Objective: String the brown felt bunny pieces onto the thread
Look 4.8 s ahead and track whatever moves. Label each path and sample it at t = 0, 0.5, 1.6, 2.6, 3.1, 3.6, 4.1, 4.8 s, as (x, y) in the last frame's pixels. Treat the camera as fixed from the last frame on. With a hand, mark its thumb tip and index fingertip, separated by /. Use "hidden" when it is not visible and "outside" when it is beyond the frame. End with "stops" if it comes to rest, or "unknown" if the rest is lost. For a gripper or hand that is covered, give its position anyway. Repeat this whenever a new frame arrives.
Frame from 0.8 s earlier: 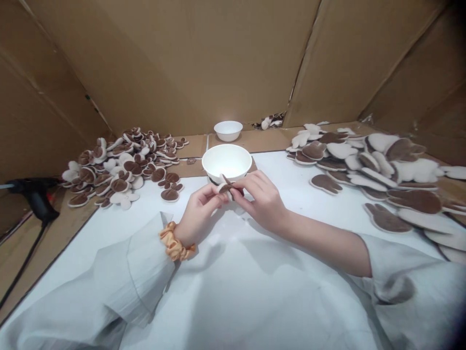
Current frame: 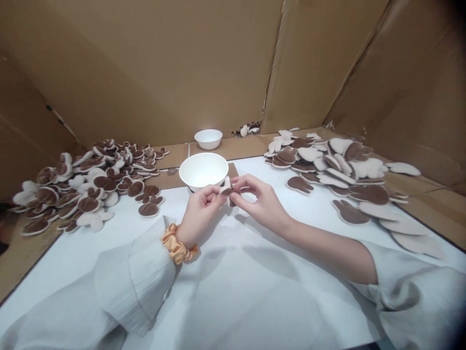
small brown felt bunny piece: (227, 189) (227, 194) (234, 192) (237, 202) (236, 196) (235, 199) (259, 181) (247, 194)
large white paper bowl with dark print: (203, 172) (203, 172) (203, 172) (203, 172) (203, 172) (203, 172) (203, 172) (207, 158)
left hand: (229, 194)/(230, 195) (223, 192)/(221, 196) (219, 200)/(224, 199) (227, 205)/(225, 208) (221, 206)/(226, 202) (220, 203)/(224, 207) (217, 201)/(224, 197) (200, 175)/(204, 160)
right hand: (234, 196)/(237, 195) (231, 201)/(231, 186) (237, 197)/(232, 194) (236, 207)/(232, 202) (232, 200)/(230, 197) (235, 201)/(231, 203) (260, 185)/(257, 180) (249, 200)/(246, 195)

